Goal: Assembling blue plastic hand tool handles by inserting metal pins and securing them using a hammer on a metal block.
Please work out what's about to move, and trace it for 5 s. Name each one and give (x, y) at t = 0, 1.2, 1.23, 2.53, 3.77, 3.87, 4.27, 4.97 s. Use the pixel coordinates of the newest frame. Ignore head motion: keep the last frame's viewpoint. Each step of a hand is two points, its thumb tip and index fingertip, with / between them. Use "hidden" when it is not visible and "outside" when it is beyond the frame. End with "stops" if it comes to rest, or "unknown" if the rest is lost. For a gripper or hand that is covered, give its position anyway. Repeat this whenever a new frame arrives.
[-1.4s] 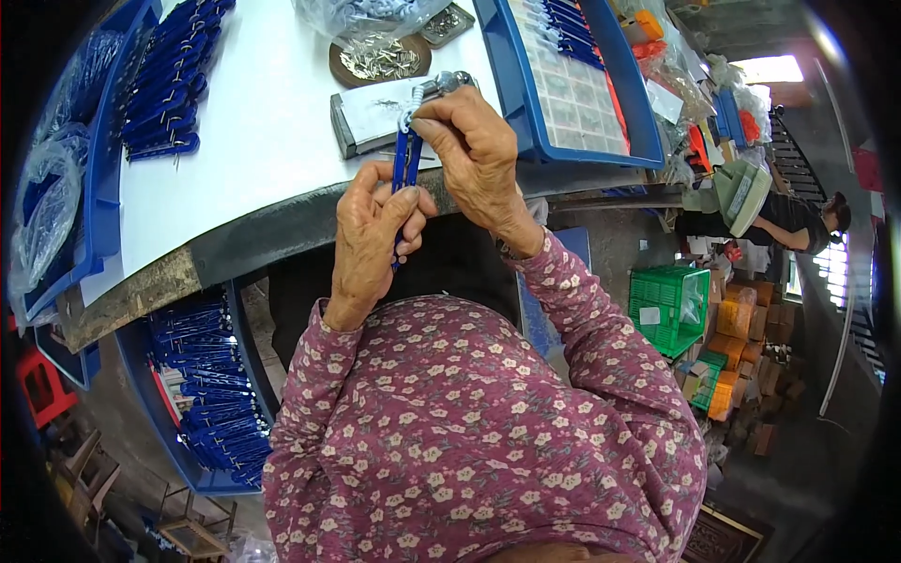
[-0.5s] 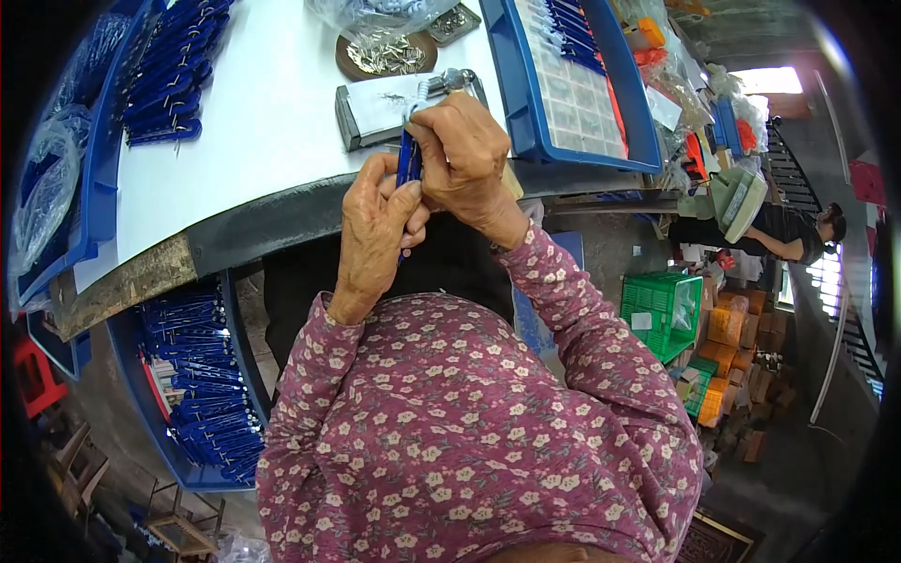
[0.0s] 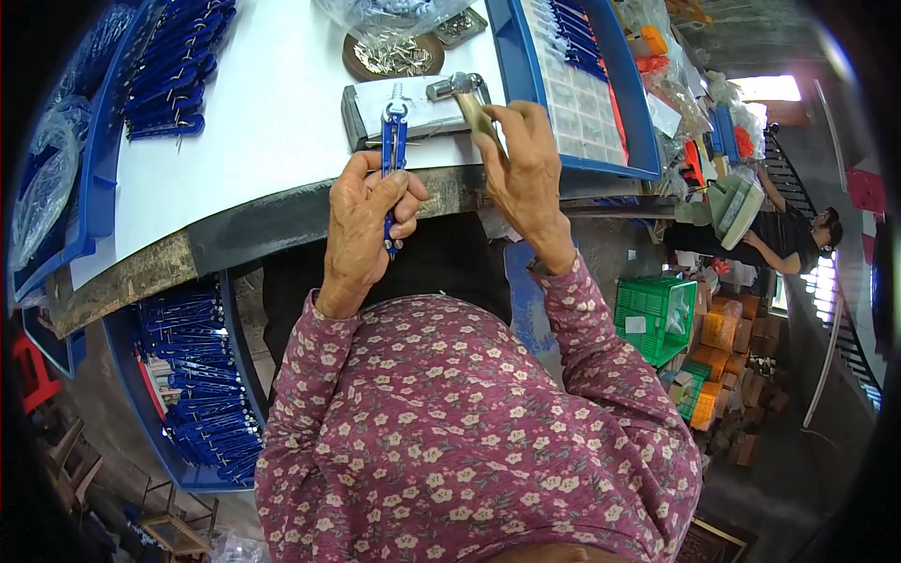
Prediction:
blue plastic compass tool with pale tip: (393, 155) (394, 162) (395, 162) (375, 152) (382, 148) (382, 147) (388, 148) (398, 150)
small hammer with wooden handle: (477, 121) (466, 128) (456, 138) (493, 142) stops
small metal pin: hidden hidden hidden hidden (428, 51) (428, 53) (448, 67) (420, 113)
left hand: (399, 170)/(400, 165) (401, 168)/(396, 166) (402, 169)/(397, 166) (382, 172)/(380, 170) unknown
right hand: (485, 132)/(490, 109) (489, 161)/(494, 116) (481, 165)/(481, 124) (422, 57)/(426, 50) (436, 46)/(433, 50) (441, 56)/(437, 56) (470, 70)/(457, 63) (431, 116)/(423, 106)

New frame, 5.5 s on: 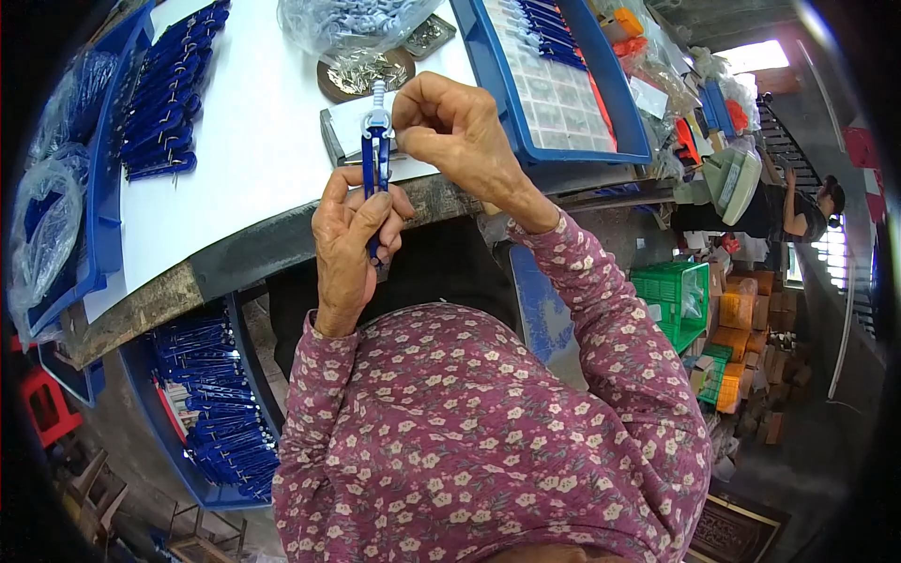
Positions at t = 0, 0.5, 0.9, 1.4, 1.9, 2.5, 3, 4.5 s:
small hammer with wooden handle: (490, 207) (490, 207) (490, 207) (456, 136) (466, 131) (474, 128) (439, 138) (459, 137)
left hand: (382, 193)/(380, 182) (386, 189)/(384, 181) (388, 190)/(387, 182) (378, 180)/(377, 179) (379, 180)/(373, 177) (377, 180)/(372, 175) (377, 179)/(372, 175) (371, 175)/(374, 167)
right hand: (402, 138)/(395, 125) (408, 138)/(404, 127) (400, 132)/(406, 125) (469, 144)/(480, 123) (475, 161)/(470, 148) (478, 161)/(481, 124) (460, 173)/(459, 142) (474, 158)/(463, 168)

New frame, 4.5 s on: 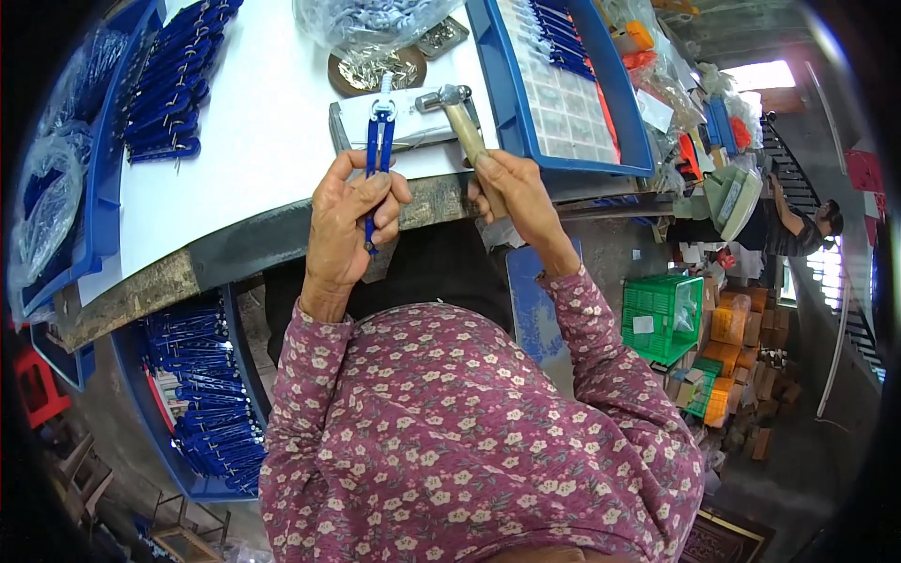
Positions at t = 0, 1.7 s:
blue plastic compass tool with pale tip: (379, 152) (552, 78)
small hammer with wooden handle: (469, 139) (525, 167)
left hand: (380, 172)/(383, 165) (500, 142)/(506, 84)
right hand: (481, 162)/(469, 171) (548, 80)/(532, 57)

